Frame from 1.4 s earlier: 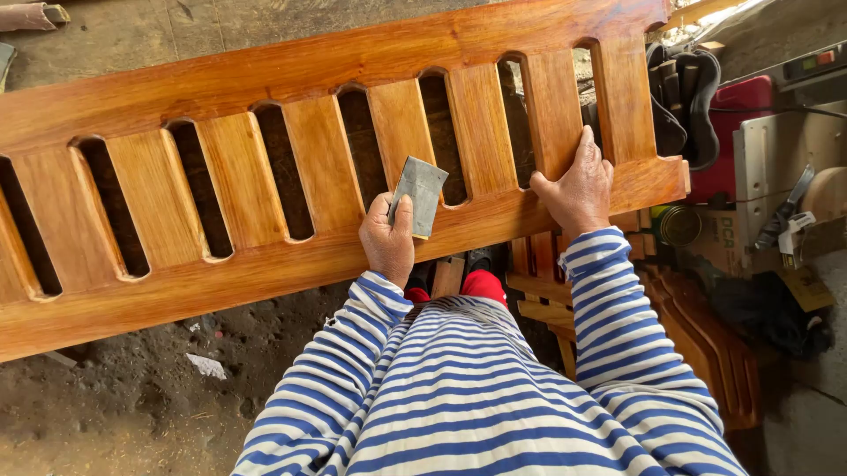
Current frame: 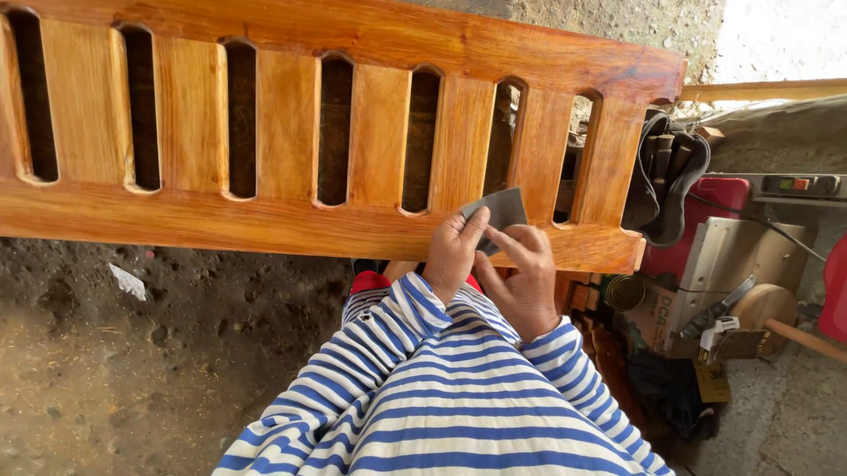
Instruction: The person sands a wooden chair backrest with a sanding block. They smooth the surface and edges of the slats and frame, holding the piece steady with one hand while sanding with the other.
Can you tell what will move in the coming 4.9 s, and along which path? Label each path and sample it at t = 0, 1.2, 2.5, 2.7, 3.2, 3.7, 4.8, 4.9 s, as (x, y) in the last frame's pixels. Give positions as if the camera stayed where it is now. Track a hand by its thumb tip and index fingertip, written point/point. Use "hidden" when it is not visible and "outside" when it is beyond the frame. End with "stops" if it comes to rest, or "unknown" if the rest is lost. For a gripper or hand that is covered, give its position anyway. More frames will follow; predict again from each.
grey sandpaper piece: (498, 217) (545, 195) (591, 191) (589, 192) (551, 215) (546, 203) (550, 162) (554, 182)
slatted wooden chair backrest: (291, 130) (278, 131) (334, 132) (332, 130) (311, 132) (312, 133) stops
left hand: (483, 203)/(494, 219) (354, 155)/(341, 115) (442, 132)/(416, 82) (441, 137)/(416, 85) (445, 141)/(419, 88) stops
right hand: (475, 256)/(484, 230) (547, 181)/(555, 177) (602, 181)/(612, 189) (603, 190)/(615, 195) (538, 208)/(560, 216) (540, 196)/(555, 204) (537, 151)/(557, 159) (541, 169)/(560, 178)

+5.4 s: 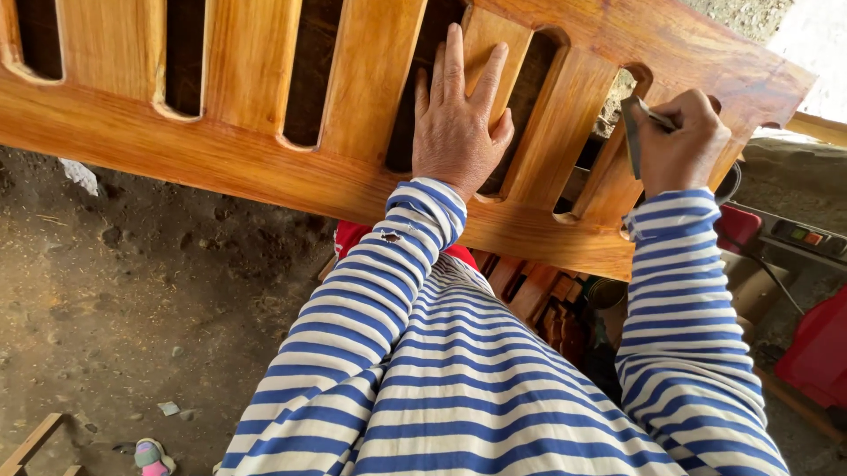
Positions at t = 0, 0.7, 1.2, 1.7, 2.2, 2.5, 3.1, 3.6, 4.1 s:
grey sandpaper piece: (641, 127) (642, 95) (598, 192) (581, 201) (586, 188) (586, 195) (602, 189) (649, 97) (640, 124)
right hand: (630, 103)/(658, 120) (643, 74)/(668, 85) (588, 182)/(605, 192) (562, 203)/(592, 207) (578, 183)/(597, 191) (577, 184)/(593, 199) (591, 169)/(614, 191) (644, 70)/(671, 84) (634, 91)/(661, 108)

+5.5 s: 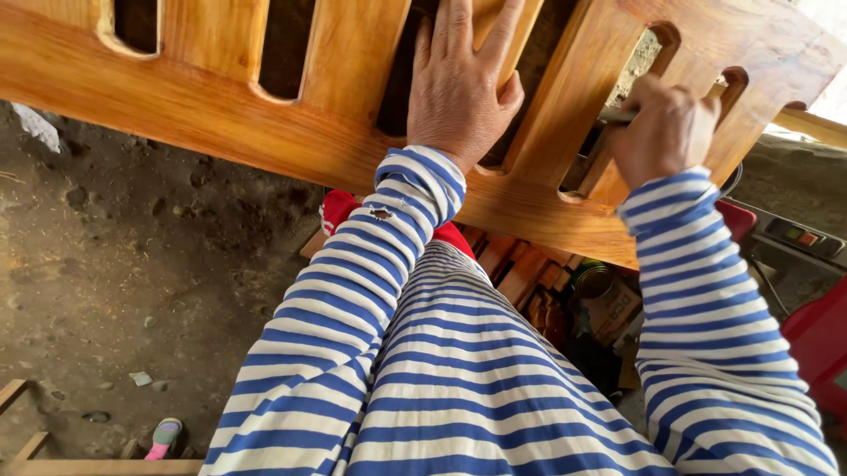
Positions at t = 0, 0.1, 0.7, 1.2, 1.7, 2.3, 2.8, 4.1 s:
grey sandpaper piece: (615, 116) (620, 116) (626, 121) (607, 150) (592, 169) (629, 135) (675, 45) (507, 138)
slatted wooden chair backrest: (344, 46) (343, 46) (349, 44) (348, 37) (348, 42) (346, 43) (345, 39) (382, 27)
left hand: (506, 79)/outside (510, 77)/outside (513, 73)/outside (510, 70)/outside (511, 64)/outside (513, 66)/outside (512, 68)/outside (479, 117)/(483, 119)
right hand: (617, 110)/(624, 113) (618, 112)/(630, 116) (621, 123)/(631, 125) (601, 145)/(618, 152) (606, 180)/(612, 175) (619, 122)/(635, 142) (670, 16)/(695, 30) (617, 121)/(699, 90)

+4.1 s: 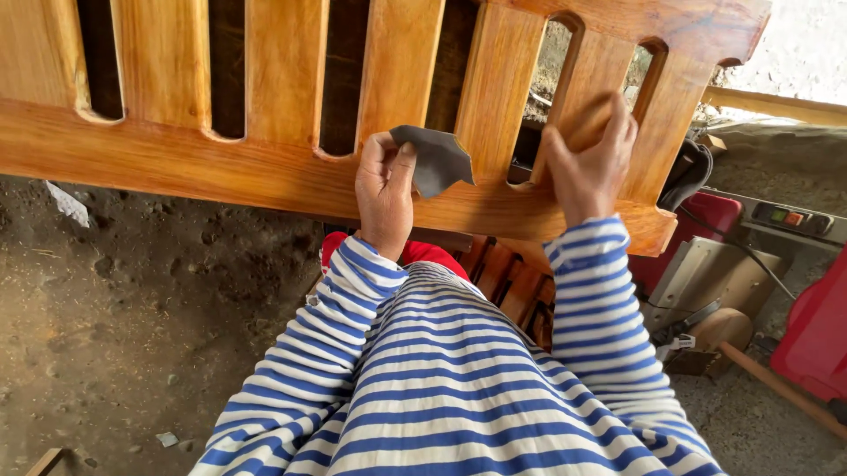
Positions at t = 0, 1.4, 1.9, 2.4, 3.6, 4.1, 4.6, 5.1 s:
grey sandpaper piece: (434, 159) (432, 175) (508, 217) (533, 218) (523, 199) (513, 131) (519, 86) (523, 91)
slatted wooden chair backrest: (318, 82) (300, 62) (318, 57) (318, 57) (318, 57) (375, 53) (366, 41) (371, 38)
left hand: (403, 144)/(410, 145) (416, 145)/(422, 145) (498, 194)/(507, 180) (532, 222)/(531, 186) (531, 235)/(560, 181) (503, 158)/(531, 141) (508, 119)/(524, 111) (522, 117)/(523, 115)
right hand: (548, 131)/(614, 92) (531, 188)/(593, 145) (520, 215)/(523, 213) (541, 217)/(533, 224) (530, 203)/(526, 203) (630, 174)/(627, 164) (598, 186)/(608, 175) (599, 195)/(603, 182)

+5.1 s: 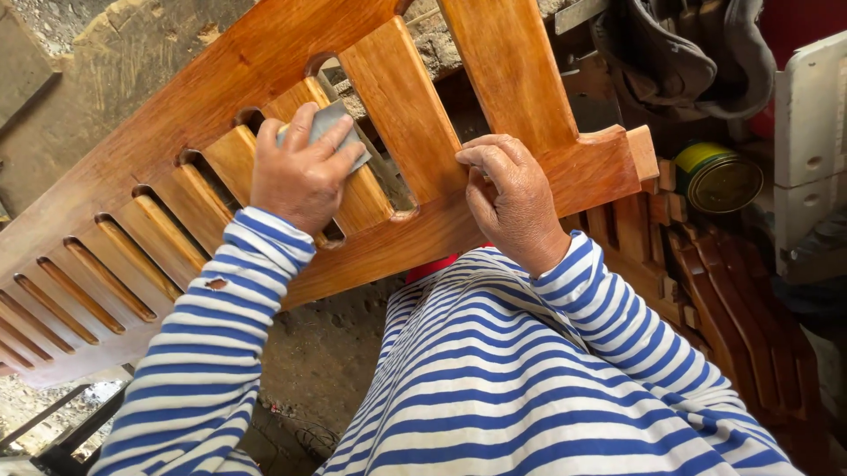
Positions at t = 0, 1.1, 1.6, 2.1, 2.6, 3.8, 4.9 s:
grey sandpaper piece: (333, 135) (310, 98) (375, 193) (349, 167) (329, 132) (346, 150) (313, 216)
slatted wooden chair backrest: (209, 201) (211, 201) (215, 207) (219, 205) (184, 218) (189, 228) (186, 227)
left hand: (350, 154)/(357, 147) (315, 116)/(339, 104) (383, 214)/(399, 205) (364, 192)/(383, 183) (332, 156)/(349, 127) (333, 191)/(363, 146) (378, 172)/(374, 188)
right hand: (471, 170)/(458, 159) (474, 174)/(459, 166) (401, 180)/(442, 92) (409, 175)/(441, 96) (411, 174)/(441, 99) stops

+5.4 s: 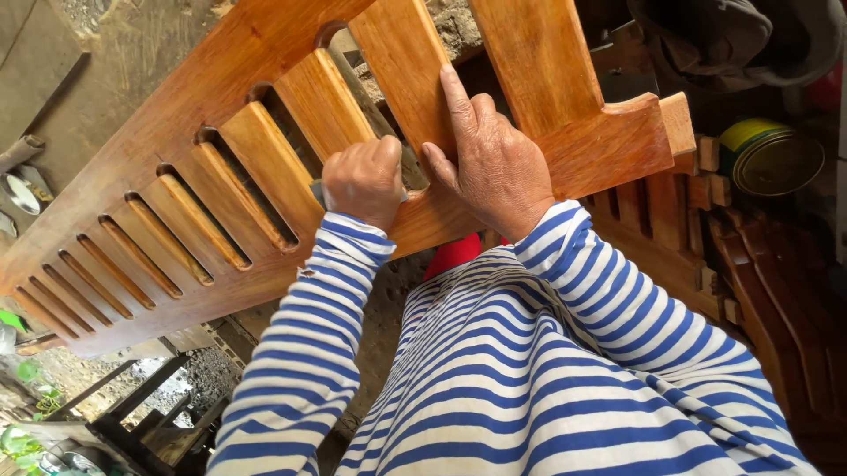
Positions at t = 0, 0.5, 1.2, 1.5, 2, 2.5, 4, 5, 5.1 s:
grey sandpaper piece: (322, 192) (324, 194) (311, 168) (299, 158) (264, 115) (299, 156) (282, 131) (327, 296) (321, 305)
slatted wooden chair backrest: (205, 198) (205, 194) (218, 197) (231, 195) (241, 193) (236, 185) (222, 169) (93, 331) (93, 331)
left hand: (382, 153)/(385, 169) (390, 154)/(393, 170) (384, 115)/(387, 135) (361, 90)/(362, 111) (319, 51)/(332, 63) (356, 104)/(369, 130) (335, 73)/(350, 92) (294, 252)/(294, 285) (290, 263)/(289, 294)
right hand: (425, 143)/(450, 70) (428, 140)/(452, 68) (446, 132)/(455, 68) (449, 130)/(457, 67) (450, 134)/(455, 75) (447, 133)/(455, 72) (440, 125)/(453, 66) (330, 115)/(349, 65) (334, 108)/(355, 63)

